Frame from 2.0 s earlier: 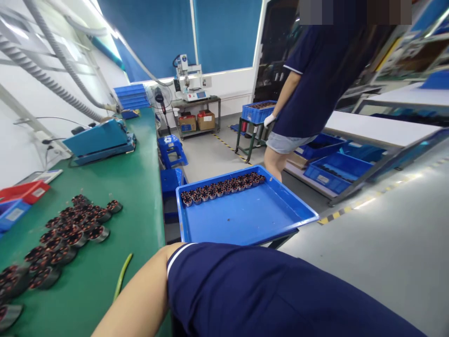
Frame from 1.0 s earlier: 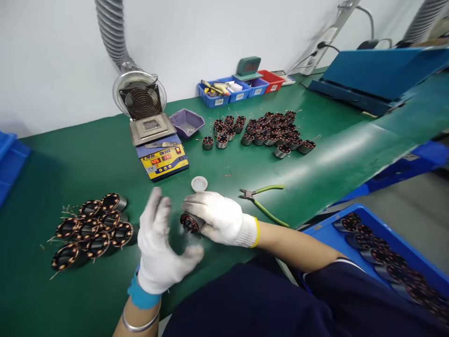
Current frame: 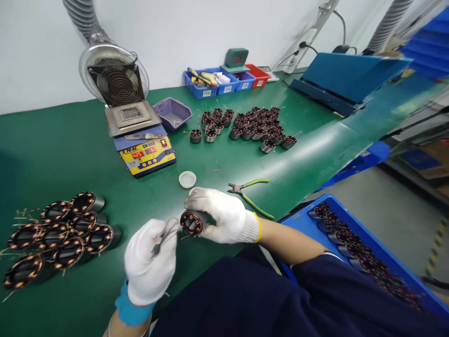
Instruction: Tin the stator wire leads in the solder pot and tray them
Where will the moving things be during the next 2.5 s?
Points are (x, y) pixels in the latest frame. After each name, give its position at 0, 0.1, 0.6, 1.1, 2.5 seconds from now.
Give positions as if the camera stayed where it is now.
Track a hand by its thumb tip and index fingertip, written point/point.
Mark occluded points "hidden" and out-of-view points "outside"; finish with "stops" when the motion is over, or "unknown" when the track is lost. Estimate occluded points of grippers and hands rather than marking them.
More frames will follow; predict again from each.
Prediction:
small copper-wound stator: (193, 222) (197, 215) (199, 176) (201, 164) hidden
left hand: (167, 222)/(164, 232) (146, 223)/(150, 241) (191, 222)/(193, 226) (195, 225)/(197, 227) (199, 223)/(199, 218)
right hand: (199, 225)/(185, 207) (201, 219)/(188, 197) (202, 182)/(194, 168) (202, 174)/(189, 158) unknown

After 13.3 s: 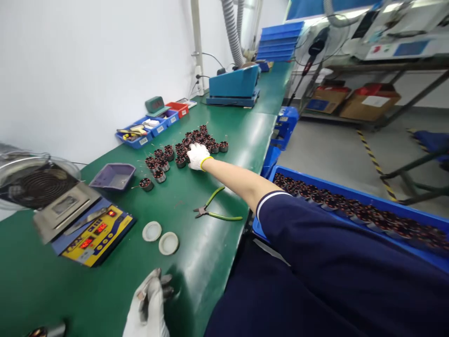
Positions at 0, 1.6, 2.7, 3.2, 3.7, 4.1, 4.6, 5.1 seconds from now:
small copper-wound stator: hidden outside (155, 288) (164, 292) (160, 225) (156, 224) (96, 216) (4, 205)
right hand: (189, 161)/(187, 153) outside/(114, 331) (161, 296)/(136, 272) (172, 299)/(144, 280) (166, 233)/(148, 219) (160, 232)/(148, 220) (144, 224)/(147, 221) (24, 198)/(31, 196)

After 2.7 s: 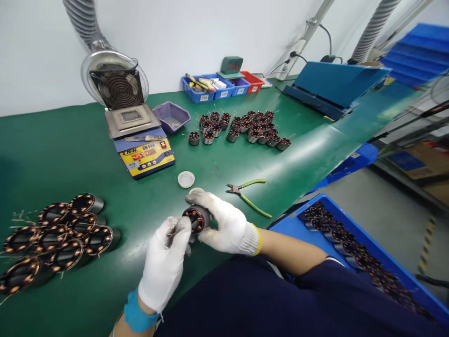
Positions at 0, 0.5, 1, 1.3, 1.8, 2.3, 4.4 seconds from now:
small copper-wound stator: (196, 220) (200, 227) (202, 176) (197, 174) (159, 137) (105, 83) (334, 225)
left hand: (186, 218)/(185, 233) (159, 211)/(171, 216) unknown
right hand: (196, 229)/(187, 198) (202, 236)/(188, 209) (205, 186)/(194, 166) (198, 182)/(191, 166) (190, 167)/(189, 167) (121, 85)/(121, 89) (315, 216)/(348, 215)

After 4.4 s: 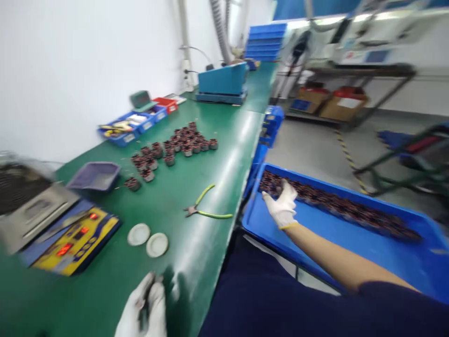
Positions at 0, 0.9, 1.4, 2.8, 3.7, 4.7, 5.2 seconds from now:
flat metal solder scraper: (63, 227) (42, 181) (47, 194) (43, 198) (39, 199) (24, 205) (27, 206)
right hand: (262, 191)/(279, 176) (52, 179)/(42, 176) (57, 186)/(49, 186) (54, 189)/(40, 187) (43, 192)/(31, 187) (30, 190)/(19, 191) unknown

